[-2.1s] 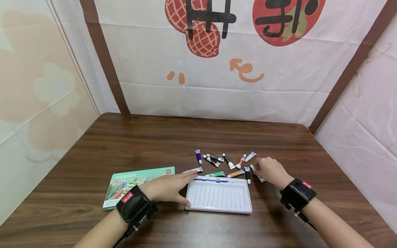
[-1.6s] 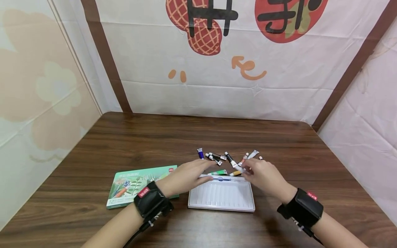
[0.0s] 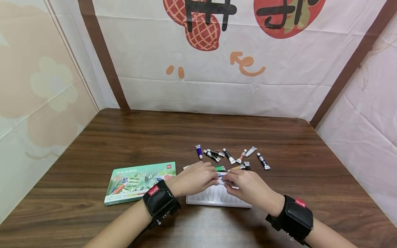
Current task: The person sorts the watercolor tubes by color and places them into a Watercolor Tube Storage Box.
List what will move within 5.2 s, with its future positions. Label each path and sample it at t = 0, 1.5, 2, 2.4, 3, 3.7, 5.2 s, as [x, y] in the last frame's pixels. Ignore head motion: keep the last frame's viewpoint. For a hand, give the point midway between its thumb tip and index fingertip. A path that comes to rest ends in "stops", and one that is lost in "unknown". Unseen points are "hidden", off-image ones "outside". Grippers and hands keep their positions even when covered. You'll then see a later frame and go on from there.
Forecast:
white paint tube: [223, 181] [242, 191] stops
left hand: [210, 183] [186, 188] stops
right hand: [217, 183] [234, 194] [235, 194] [234, 191] [234, 180] [236, 181] [240, 166]

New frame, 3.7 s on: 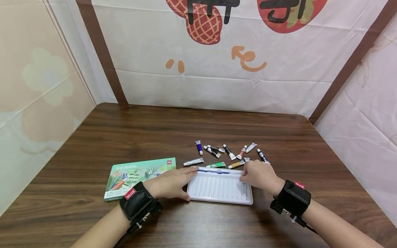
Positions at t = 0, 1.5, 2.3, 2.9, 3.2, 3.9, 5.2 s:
white paint tube: [194, 162] [194, 162] [191, 163] [212, 162] [238, 176] [240, 186] [238, 188]
right hand: [237, 178] [241, 162] [185, 164] [205, 161] [230, 173] [229, 183] [226, 191]

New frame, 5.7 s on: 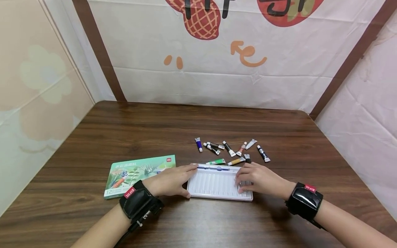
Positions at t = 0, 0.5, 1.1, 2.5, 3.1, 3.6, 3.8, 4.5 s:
right hand: [229, 189] [228, 187] [229, 186] [235, 178] [233, 180] [235, 180] [232, 179] [229, 183]

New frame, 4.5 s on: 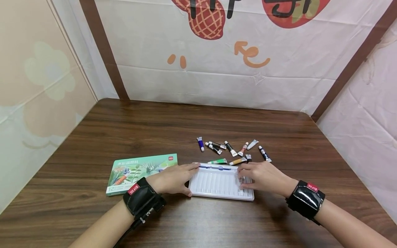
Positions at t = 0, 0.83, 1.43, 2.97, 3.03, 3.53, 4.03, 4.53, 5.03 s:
white paint tube: [252, 144] [252, 144] [252, 144] [246, 160] [245, 163] [235, 183] stops
right hand: [231, 183] [230, 187] [237, 163] [237, 160] [236, 163] [230, 180] [227, 187] [228, 191] [227, 191]

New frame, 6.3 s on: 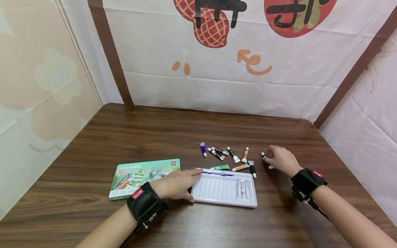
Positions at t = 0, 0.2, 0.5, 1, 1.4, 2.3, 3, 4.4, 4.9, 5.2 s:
dark blue paint tube: [267, 161] [265, 158] [254, 155] [235, 189] stops
red-brown paint tube: [246, 155] [246, 155] [246, 155] [246, 155] [246, 155] [246, 155] [245, 156] [234, 169] [231, 191] [230, 192]
right hand: [258, 156] [255, 157] [242, 157] [228, 185] [227, 191] [225, 194] [237, 155] [226, 168] [223, 186] [221, 190]

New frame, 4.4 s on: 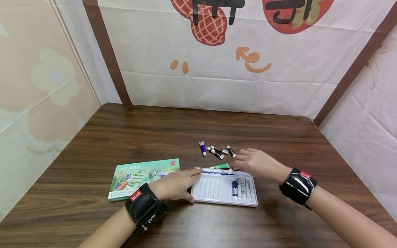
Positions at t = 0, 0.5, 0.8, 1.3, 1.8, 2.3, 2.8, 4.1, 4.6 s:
red-brown paint tube: [234, 168] [231, 191] stops
black paint tube: [232, 152] [232, 152] [232, 152] [232, 152] [232, 152] [232, 152] [232, 152] [223, 186] [223, 187]
right hand: [226, 167] [223, 186] [221, 190] [220, 195] [219, 195] [224, 156] [224, 152] [214, 186] [215, 186]

